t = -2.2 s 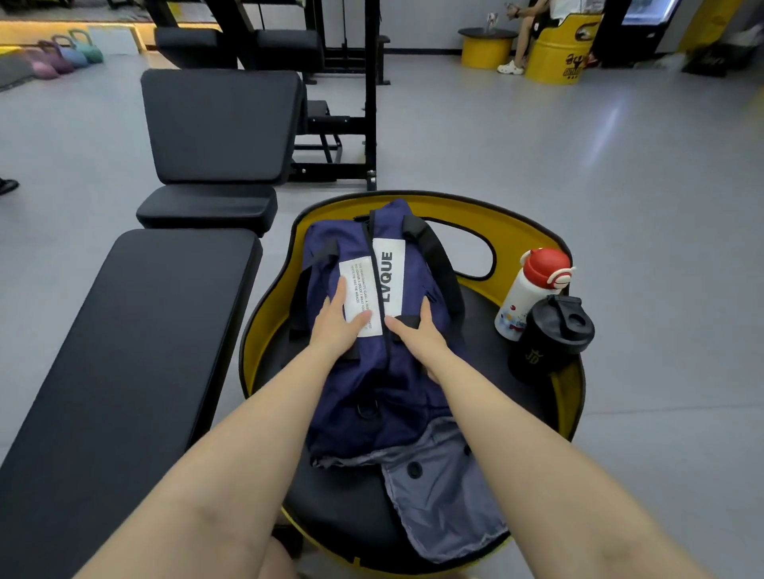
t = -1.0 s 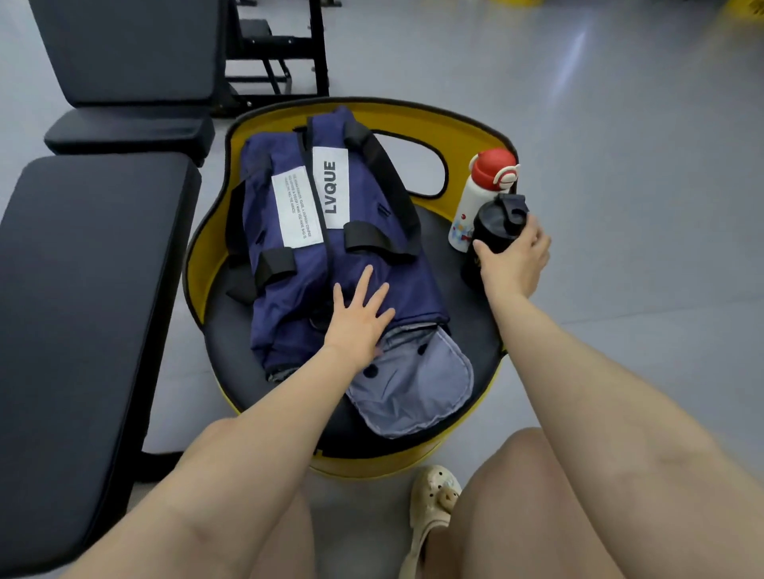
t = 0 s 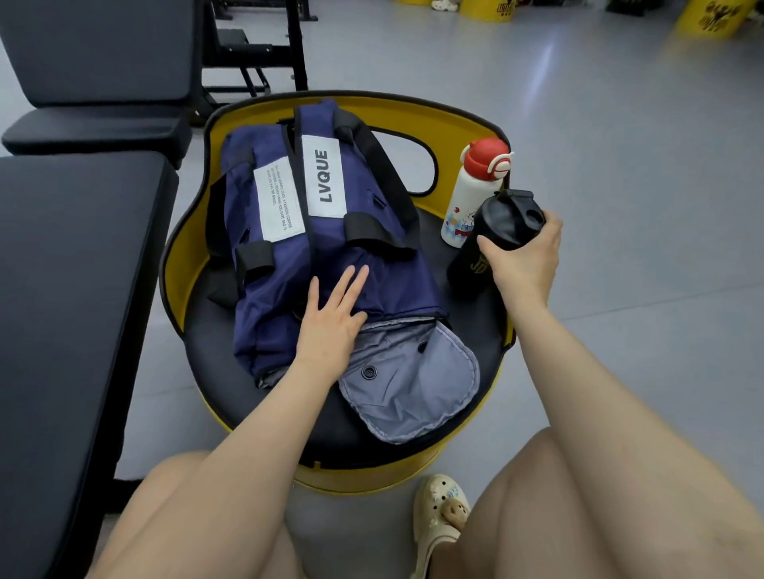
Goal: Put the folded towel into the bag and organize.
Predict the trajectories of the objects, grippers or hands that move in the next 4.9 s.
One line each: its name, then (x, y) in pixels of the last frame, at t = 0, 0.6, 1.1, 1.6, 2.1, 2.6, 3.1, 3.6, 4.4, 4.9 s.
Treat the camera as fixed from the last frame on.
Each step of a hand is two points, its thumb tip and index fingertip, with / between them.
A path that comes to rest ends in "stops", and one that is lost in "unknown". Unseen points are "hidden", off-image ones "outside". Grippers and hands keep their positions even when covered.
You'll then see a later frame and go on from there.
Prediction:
navy blue duffel bag: (320, 245) (310, 227) (304, 218) (311, 224) (314, 217) (319, 215) (324, 213) (331, 211) (340, 221) (341, 216)
black shaker bottle: (495, 239) (461, 243) (403, 281) (401, 291) (389, 288) (392, 287) (395, 278) (398, 284) (403, 292) (403, 292)
left hand: (350, 332)/(355, 320) (333, 293)/(335, 283) (358, 232)/(349, 231) (339, 271)/(338, 258) (379, 223)/(376, 226) (383, 239)/(381, 234) (371, 234)/(377, 225) (397, 251)/(401, 234) (399, 252)/(409, 229) (407, 249)/(415, 222)
right hand: (483, 234)/(537, 210) (455, 256)/(513, 200) (404, 322)/(441, 236) (393, 316)/(424, 246) (378, 293)/(391, 243) (391, 279)/(401, 253) (392, 297)/(371, 276) (393, 300)/(382, 273) (472, 192)/(510, 160) (461, 167)/(502, 140)

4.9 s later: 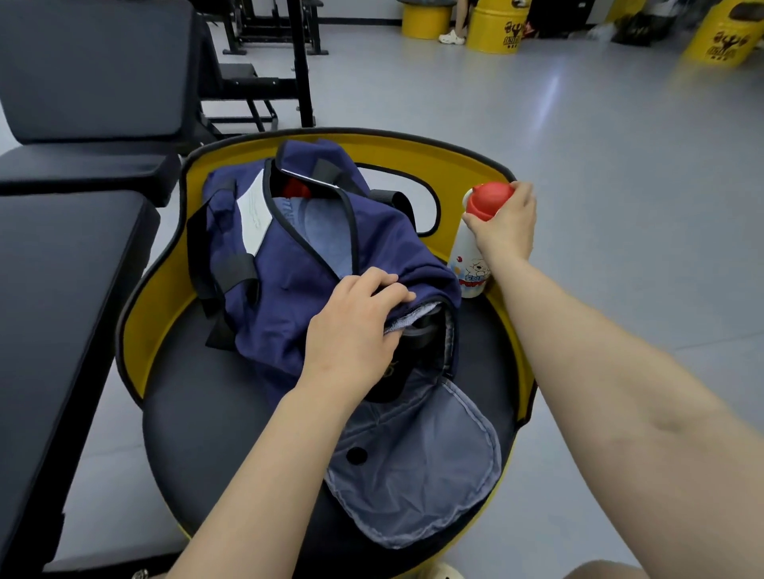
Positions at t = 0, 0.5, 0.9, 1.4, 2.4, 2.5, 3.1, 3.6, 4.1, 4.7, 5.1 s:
navy blue duffel bag: (325, 272) (321, 280) (313, 289) (302, 308) (291, 298) (288, 299) (286, 290) (284, 288) (290, 289) stops
white bottle with red lid: (477, 239) (477, 249) (505, 283) (508, 397) (341, 417) (344, 407) (339, 393) (340, 394) (346, 390) (344, 395) (344, 399)
left hand: (400, 317)/(409, 285) (365, 336)/(416, 275) (358, 365)/(387, 290) (310, 377)/(307, 369) (284, 371)/(284, 366) (285, 377)/(282, 377) (304, 331)/(295, 340) (299, 338)/(289, 345) (315, 348)/(295, 374) (319, 376)/(297, 397) (329, 372)/(309, 375)
right hand: (466, 211)/(513, 183) (456, 238)/(502, 201) (490, 265)/(564, 218) (484, 365)/(591, 284) (315, 426)/(378, 357) (317, 417)/(378, 349) (316, 394)/(359, 324) (339, 382)/(350, 315) (342, 348)/(356, 334) (343, 336)/(362, 328) (381, 322)/(373, 328)

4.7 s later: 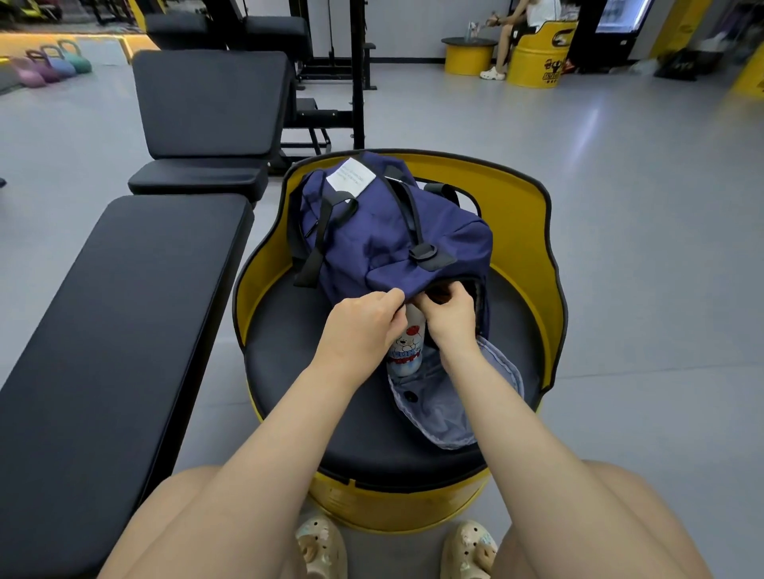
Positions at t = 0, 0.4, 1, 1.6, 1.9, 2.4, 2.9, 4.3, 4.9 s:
navy blue duffel bag: (387, 244) (383, 249) (376, 240) (391, 252) (395, 261) (398, 262) (395, 265) (394, 254) (398, 258)
left hand: (401, 304)/(385, 318) (410, 299)/(393, 305) (414, 291)/(430, 274) (344, 177)/(346, 156) (335, 157)/(336, 152) (353, 170)/(341, 170) (357, 176)/(352, 175) (331, 136)/(328, 136) (353, 175)/(350, 177)
right hand: (411, 290)/(425, 286) (441, 278)/(434, 284) (403, 250)/(410, 221) (387, 163)/(391, 151) (380, 144)/(382, 139) (360, 161)/(362, 160) (366, 169)/(363, 167) (362, 177)/(358, 181) (366, 170)/(364, 172)

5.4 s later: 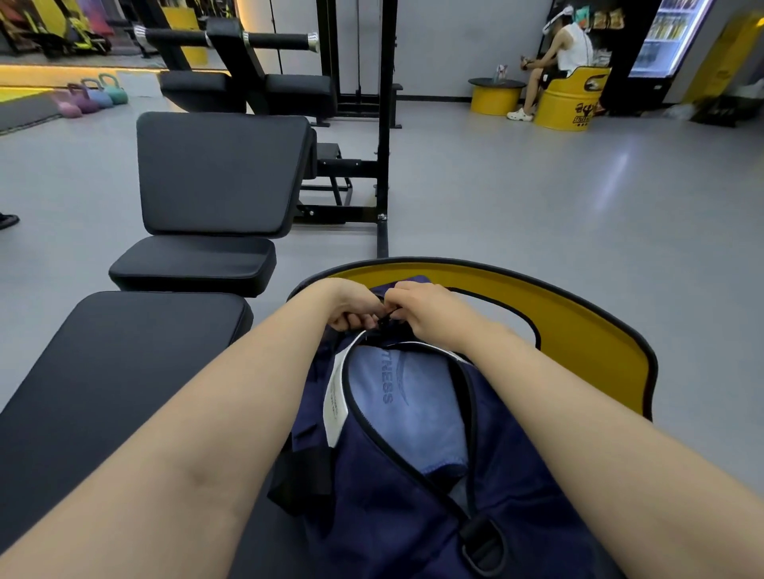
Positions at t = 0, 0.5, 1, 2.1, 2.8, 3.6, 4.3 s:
navy blue duffel bag: (436, 442) (436, 432) (435, 459) (444, 483) (439, 530) outside outside
left hand: (383, 315)/(375, 319) (360, 277)/(362, 293) (385, 334)/(377, 340) (457, 438)/(439, 474) (508, 557)/(482, 578) outside outside
right hand: (399, 307)/(389, 307) (402, 310)/(397, 318) (414, 328)/(405, 331) (488, 454)/(475, 454) outside/(541, 555) outside outside

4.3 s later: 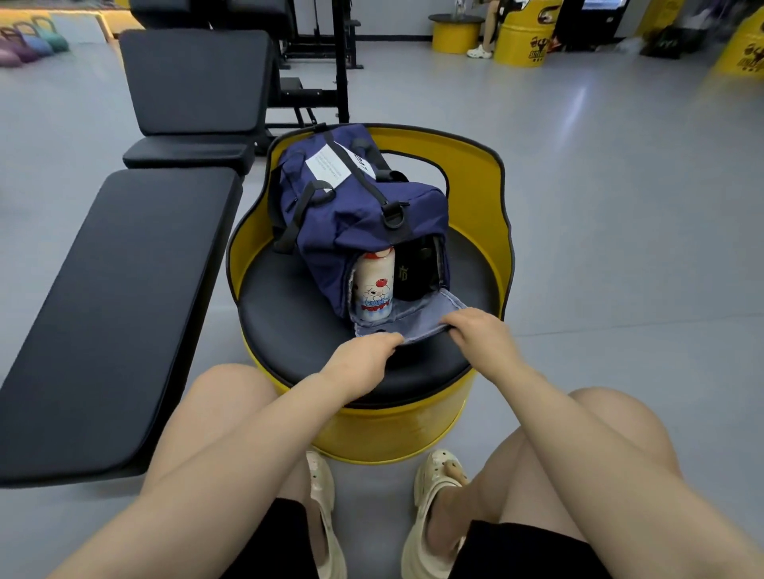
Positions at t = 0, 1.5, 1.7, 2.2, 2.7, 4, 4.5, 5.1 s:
left hand: (384, 347)/(396, 343) (404, 243)/(406, 237) (404, 243)/(409, 235) (408, 240)/(411, 231) (408, 242)/(410, 232) (423, 234)/(428, 251) (406, 242)/(409, 262) (339, 270)/(339, 290)
right hand: (453, 325)/(441, 322) (441, 230)/(448, 237) (452, 271)/(456, 273) (442, 290)/(448, 294) (450, 282)/(448, 290) (440, 246)/(429, 248) (419, 234)/(413, 244) (427, 233)/(418, 247)

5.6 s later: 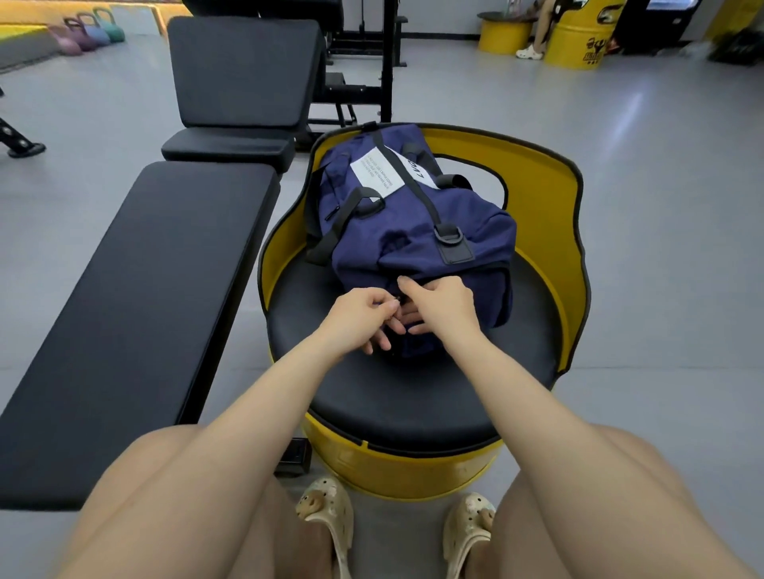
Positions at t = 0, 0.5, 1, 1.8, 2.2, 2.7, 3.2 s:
navy blue duffel bag: (412, 233) (414, 236) (411, 232) (406, 239) (388, 271) (409, 288) (405, 286)
left hand: (393, 300)/(398, 316) (377, 356)/(381, 372) (379, 298)/(351, 292) (372, 271)/(375, 274) (442, 308)/(445, 304) (491, 263)/(462, 273) (377, 267)/(370, 234)
right hand: (400, 280)/(401, 303) (414, 284)/(412, 303) (416, 259)/(440, 291) (432, 239)/(478, 220) (458, 249)/(496, 215) (491, 226)/(495, 196) (412, 277)/(415, 241)

